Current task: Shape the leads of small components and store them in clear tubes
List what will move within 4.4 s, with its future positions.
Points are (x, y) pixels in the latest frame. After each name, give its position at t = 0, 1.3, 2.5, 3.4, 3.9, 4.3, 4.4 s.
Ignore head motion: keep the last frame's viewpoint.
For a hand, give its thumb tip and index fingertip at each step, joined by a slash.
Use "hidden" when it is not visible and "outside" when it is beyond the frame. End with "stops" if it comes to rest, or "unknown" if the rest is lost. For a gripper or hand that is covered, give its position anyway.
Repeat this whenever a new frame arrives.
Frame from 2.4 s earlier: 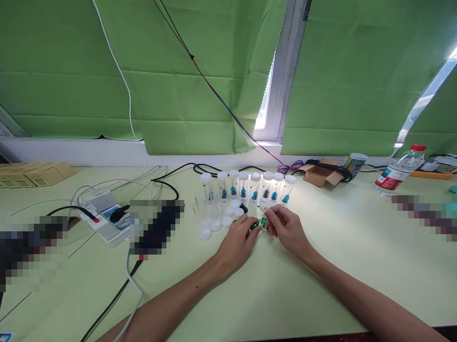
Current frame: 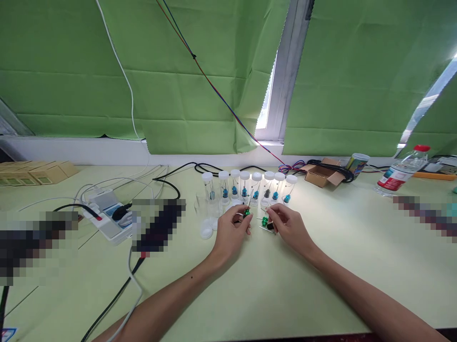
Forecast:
small green component with wire leads: (246, 214) (244, 211) (248, 218) (245, 218) (250, 221) stops
left hand: (254, 214)/(250, 211) (249, 213)/(247, 209) (254, 219)/(252, 217) (254, 217)/(254, 217) (255, 214)/(255, 219) (254, 214)/(254, 222) (253, 214)/(253, 223)
right hand: (268, 210)/(268, 217) (280, 231)/(283, 233) (271, 227)/(278, 234) (256, 195)/(261, 207) (255, 209)/(259, 220) (253, 212)/(257, 223) (252, 213)/(257, 224)

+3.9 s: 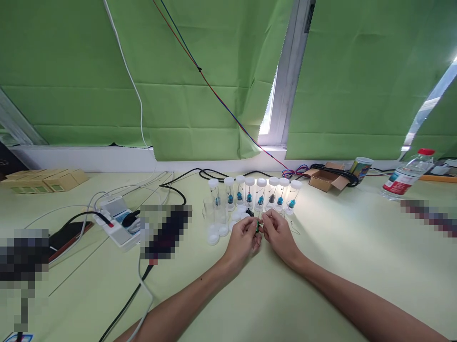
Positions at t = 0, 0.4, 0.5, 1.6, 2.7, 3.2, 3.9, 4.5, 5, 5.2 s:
right hand: (262, 215)/(266, 225) (259, 218)/(263, 228) (258, 218)/(263, 229) (258, 222)/(262, 232) (257, 222)/(262, 232) (260, 219)/(264, 230) (274, 227)/(274, 232) (277, 232)/(277, 238) stops

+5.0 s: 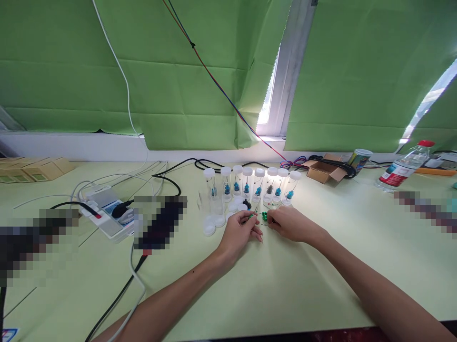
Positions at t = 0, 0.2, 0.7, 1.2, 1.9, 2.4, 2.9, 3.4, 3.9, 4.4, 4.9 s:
right hand: (273, 222)/(273, 228) (273, 222)/(274, 227) (274, 222)/(274, 227) (269, 214)/(273, 221) (267, 200)/(266, 203) (266, 203)/(260, 204) (269, 196)/(263, 206) (264, 201)/(261, 213) (262, 201)/(261, 214) (262, 203)/(261, 215) (263, 203)/(260, 212)

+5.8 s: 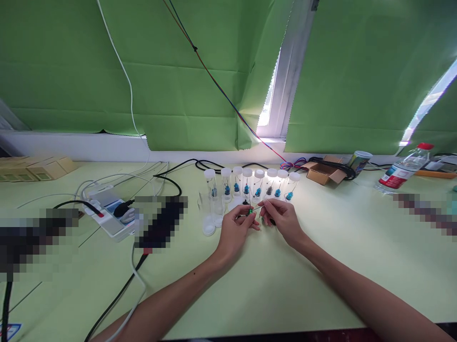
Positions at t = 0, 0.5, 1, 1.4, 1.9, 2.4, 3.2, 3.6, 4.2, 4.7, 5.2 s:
right hand: (265, 202)/(260, 208) (264, 204)/(261, 213) (263, 202)/(261, 215) (263, 202)/(261, 216) (264, 202)/(261, 214) (264, 204)/(260, 202) (263, 203)/(264, 210) (262, 203)/(268, 215) (265, 202)/(261, 207) (266, 203)/(260, 202) (266, 203)/(263, 207)

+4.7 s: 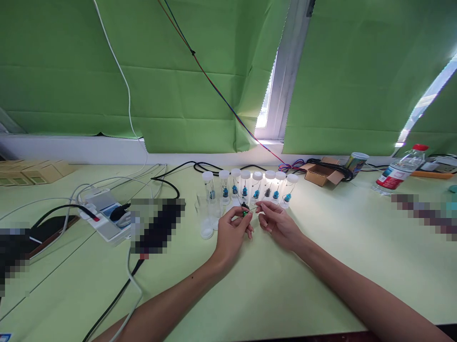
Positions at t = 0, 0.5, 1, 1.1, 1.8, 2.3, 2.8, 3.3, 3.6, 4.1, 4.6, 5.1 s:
right hand: (264, 205)/(258, 205) (264, 205)/(261, 210) (266, 200)/(265, 213) (266, 200)/(266, 214) (264, 203)/(260, 203) (264, 205)/(264, 209) (262, 205)/(267, 216) (262, 204)/(263, 212) (264, 206)/(260, 205) (264, 205)/(263, 211) stops

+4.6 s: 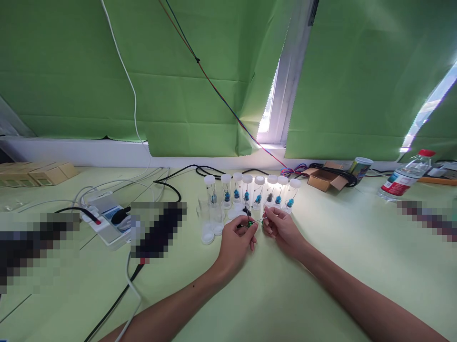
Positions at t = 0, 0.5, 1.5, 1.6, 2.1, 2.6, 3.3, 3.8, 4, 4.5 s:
right hand: (267, 207)/(267, 219) (266, 209)/(266, 217) (263, 211)/(266, 220) (262, 212)/(266, 221) (262, 211)/(264, 219) (263, 213)/(258, 211) (264, 209)/(268, 220) (265, 210)/(261, 212) (264, 213)/(260, 210) (264, 212)/(266, 218)

